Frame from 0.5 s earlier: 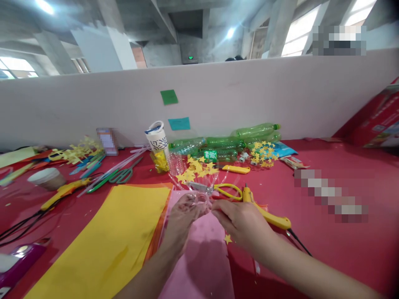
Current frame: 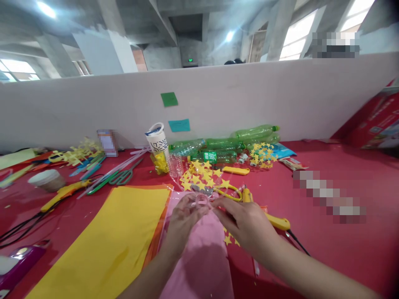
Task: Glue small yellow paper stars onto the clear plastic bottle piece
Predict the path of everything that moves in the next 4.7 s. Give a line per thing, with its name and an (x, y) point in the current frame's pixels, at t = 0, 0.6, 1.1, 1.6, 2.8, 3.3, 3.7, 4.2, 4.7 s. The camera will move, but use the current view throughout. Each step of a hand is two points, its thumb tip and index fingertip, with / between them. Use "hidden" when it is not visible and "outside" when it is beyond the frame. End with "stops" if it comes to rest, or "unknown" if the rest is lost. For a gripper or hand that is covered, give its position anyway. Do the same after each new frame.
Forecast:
yellow hot glue gun: (257, 208) (257, 208) (257, 208) (257, 208) (257, 208) (275, 207) (295, 209) (283, 206) (278, 204)
left hand: (206, 208)/(202, 198) (204, 209)/(194, 195) (201, 205)/(196, 195) (199, 209)/(194, 195) (226, 252)/(233, 247) (241, 232)/(245, 238) (251, 248)/(254, 252) (260, 244)/(261, 247) (253, 238)/(251, 239)
right hand: (218, 209)/(212, 209) (218, 210)/(212, 207) (239, 190)/(240, 195) (219, 189)/(217, 188) (266, 226)/(254, 208) (270, 218)/(258, 201) (273, 216)/(267, 207) (270, 214)/(261, 203) (271, 212)/(263, 202)

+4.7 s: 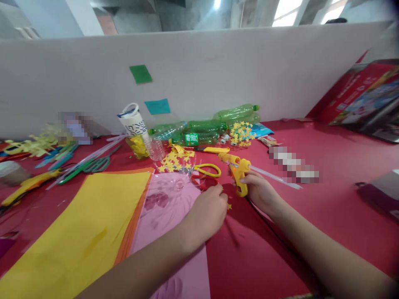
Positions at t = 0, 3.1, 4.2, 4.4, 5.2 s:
yellow hot glue gun: (238, 169) (225, 205) (225, 204) (229, 203) (227, 186)
small yellow paper star: hidden (187, 189) (187, 189) (186, 191) (191, 196)
left hand: (226, 206)/(226, 208) (184, 196)/(187, 197) (183, 196)/(187, 197) (183, 200)/(188, 195) (191, 196)/(191, 203)
right hand: (241, 183)/(235, 175) (219, 215)/(209, 204) (219, 212)/(224, 221) (219, 208)/(223, 213) (231, 180)/(228, 176)

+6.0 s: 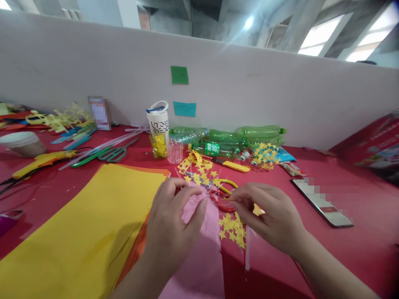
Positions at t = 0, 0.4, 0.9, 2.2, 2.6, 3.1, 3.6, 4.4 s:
small yellow paper star: (217, 207) (214, 201) (213, 200) (208, 195) (210, 197) (210, 198) (210, 196) (207, 196)
left hand: (204, 200)/(204, 195) (204, 199)/(206, 193) (204, 201)/(211, 197) (206, 200)/(208, 200) (206, 200)/(210, 198) (205, 201)/(211, 200) (205, 200)/(211, 197) (202, 201)/(206, 195)
right hand: (235, 200)/(231, 204) (220, 200)/(218, 203) (219, 202)/(217, 204) (220, 202)/(212, 199) (220, 203)/(210, 196) (219, 201)/(211, 195) (219, 202)/(212, 196) (214, 204)/(215, 209)

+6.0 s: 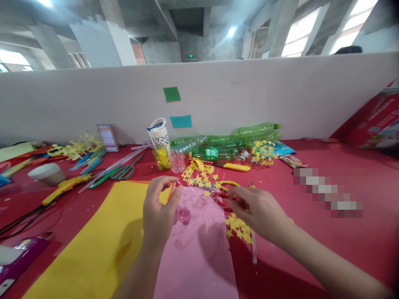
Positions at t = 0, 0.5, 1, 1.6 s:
left hand: (181, 187)/(178, 180) (174, 195)/(172, 194) (206, 210)/(206, 195) (210, 198)/(204, 190)
right hand: (232, 200)/(228, 198) (225, 200)/(227, 202) (223, 188)/(222, 185) (229, 183)/(226, 175)

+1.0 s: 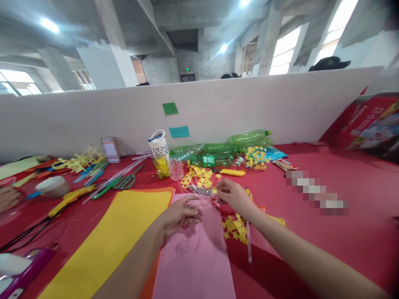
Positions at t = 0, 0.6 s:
left hand: (203, 214)/(204, 199) (207, 201)/(202, 195)
right hand: (218, 192)/(217, 189) (222, 188)/(220, 180)

